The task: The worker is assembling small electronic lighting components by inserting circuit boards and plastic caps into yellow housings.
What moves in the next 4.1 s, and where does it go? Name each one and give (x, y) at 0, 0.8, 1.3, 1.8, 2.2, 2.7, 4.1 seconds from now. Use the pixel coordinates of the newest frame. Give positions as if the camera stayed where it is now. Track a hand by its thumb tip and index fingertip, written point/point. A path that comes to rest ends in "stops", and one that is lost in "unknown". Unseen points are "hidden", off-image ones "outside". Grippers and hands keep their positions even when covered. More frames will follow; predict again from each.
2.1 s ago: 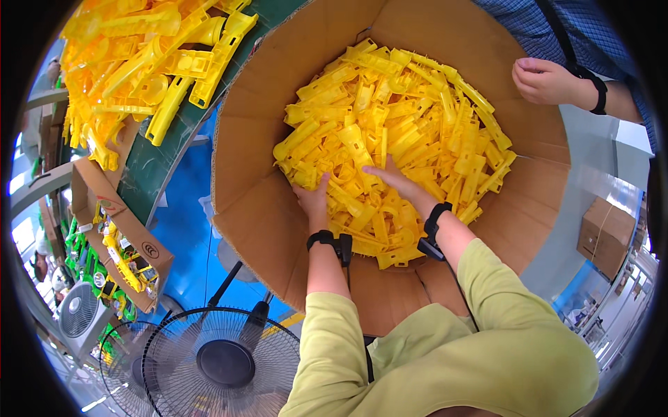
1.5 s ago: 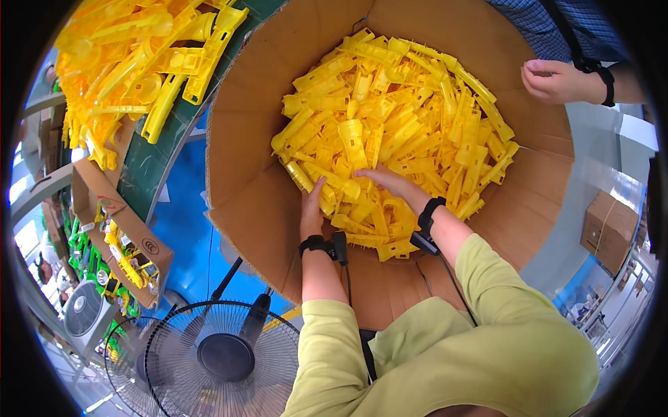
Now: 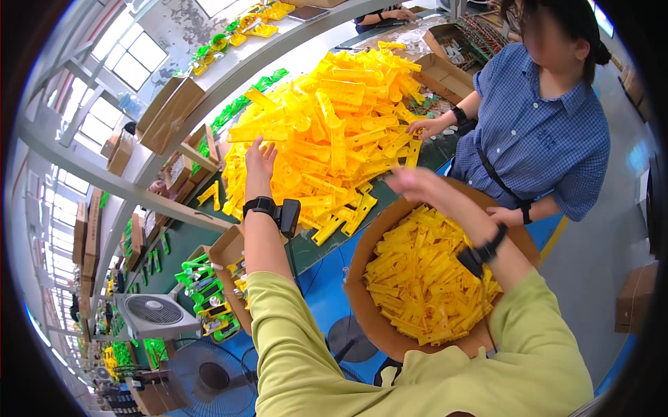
bunch of yellow plastic housings: hidden hidden hidden (432, 322) (425, 326) (422, 328) (405, 250)
left hand: (262, 133)/(260, 135) (259, 168)/(250, 166) (283, 191)/(271, 184) (419, 306)/(398, 304) (424, 315)/(405, 308) (422, 316)/(407, 315) (364, 246)/(393, 240)
right hand: (407, 179)/(397, 172) (479, 314)/(475, 313) (488, 291)/(490, 295) (466, 313)/(460, 319) (443, 313)/(452, 319) (434, 317)/(444, 318) (380, 227)/(387, 219)

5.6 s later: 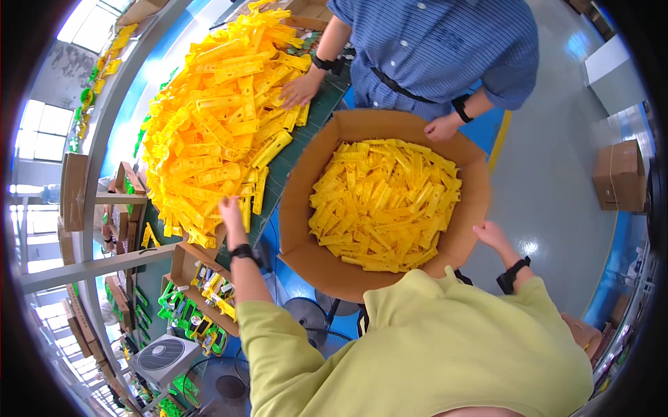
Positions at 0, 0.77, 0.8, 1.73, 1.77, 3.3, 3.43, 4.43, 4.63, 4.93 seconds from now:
large open cardboard box of yellow housings: (384, 205) (379, 209) (379, 207) (386, 222) (386, 223) (441, 212) hidden hidden hidden hidden
left hand: (228, 203)/(222, 203) (441, 283)/(433, 286) (441, 282)/(433, 286) (459, 277)/(454, 282) (460, 276)/(455, 281) (447, 202)/(442, 203) (467, 116)/(464, 118) outside outside outside
right hand: (469, 230)/(475, 233) (465, 223)/(466, 227) (465, 222)/(467, 227) (470, 225)/(474, 226) (469, 224)/(474, 225) (587, 194)/(587, 195) (581, 220)/(581, 220) (558, 25)/(557, 25) (552, 10)/(551, 10) outside

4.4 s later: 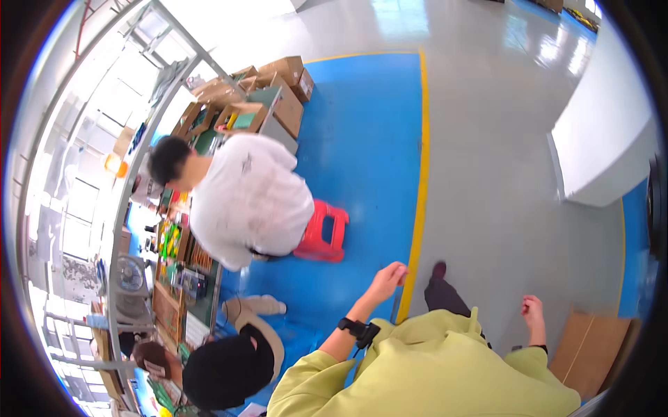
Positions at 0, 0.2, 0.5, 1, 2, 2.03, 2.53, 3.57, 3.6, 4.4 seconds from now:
left hand: (401, 265)/(404, 270) (399, 176)/(406, 182) (348, 137)/(355, 142) (340, 47)/(343, 49) (283, 25)/(284, 28) (280, 26)/(281, 29) (238, 48)/(239, 50) (162, 132)/(165, 131) (159, 137)/(162, 136) (125, 226)/(127, 227)
right hand: (525, 302)/(523, 299) (536, 217)/(535, 216) (432, 83)/(433, 89) (429, 35)/(429, 37) (283, 24)/(287, 24) (280, 25)/(284, 25) (240, 48)/(243, 48) (166, 132)/(168, 133) (163, 137)/(166, 138) (126, 224)/(127, 223)

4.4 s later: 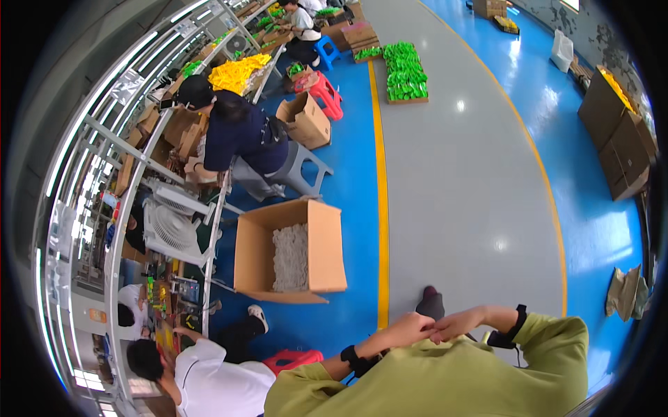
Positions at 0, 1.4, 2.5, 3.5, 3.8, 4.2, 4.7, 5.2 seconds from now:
shallow printed cardboard tray: hidden hidden (245, 7) (237, 16) (237, 15) (241, 8) (248, 5) outside
left hand: (436, 332)/(431, 331) (305, 60)/(308, 62) (270, 52)/(271, 54) (283, 61)/(285, 63) (284, 61)/(286, 63) (283, 64)/(285, 66) (277, 70)/(278, 71) (259, 57)/(265, 59)
right hand: (432, 340)/(440, 344) (322, 31)/(323, 33) (268, 20)/(268, 21) (246, 12)/(243, 8) (244, 14)/(243, 12) (246, 7)/(247, 5) (254, 5)/(255, 3) (273, 3)/(273, 0)

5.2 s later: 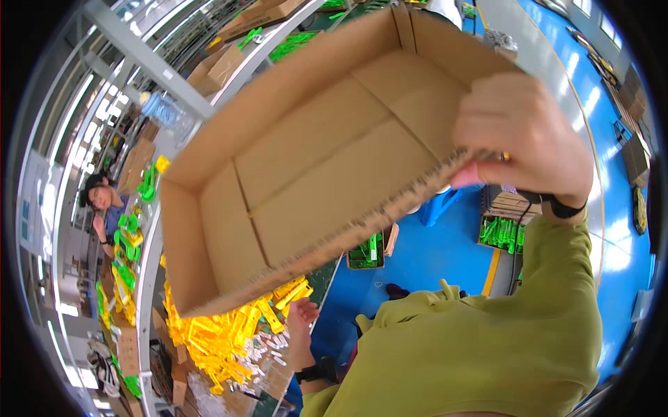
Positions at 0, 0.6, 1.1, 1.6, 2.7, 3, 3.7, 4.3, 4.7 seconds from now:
shallow printed cardboard tray: (329, 162) (381, 385) (337, 370) (294, 414) (313, 364) (350, 356) (331, 360) stops
left hand: (289, 301)/(306, 300) (301, 404)/(319, 395) (307, 416)/(307, 408) outside (282, 398)/(277, 388) (295, 369)/(295, 364) (295, 366)/(293, 360) (298, 369)/(295, 361) (287, 363)/(284, 355)
right hand: (462, 184)/(481, 147) (446, 371)/(443, 357) (350, 306)/(350, 299) (362, 292)/(363, 287) (340, 323)/(339, 323) (391, 320)/(383, 316) (362, 317)/(358, 317) (345, 326)/(345, 321) (349, 317)/(349, 314)

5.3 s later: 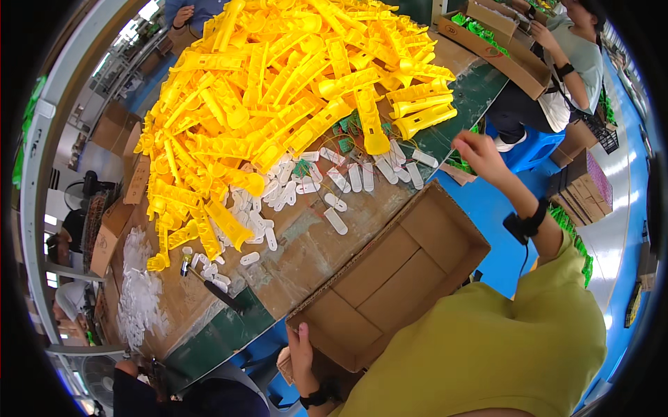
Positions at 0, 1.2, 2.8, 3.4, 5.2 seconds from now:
yellow plastic flashlight housing: hidden (385, 194) (370, 233) (366, 244) (256, 243)
left hand: (301, 324)/(293, 313) (272, 228)/(266, 217) (334, 230)/(338, 224) (343, 246)/(341, 239) (309, 274)/(296, 246)
right hand: (456, 144)/(457, 148) (408, 193)/(387, 161) (399, 226)/(346, 180) (391, 238)/(334, 196) (362, 126)/(368, 113)

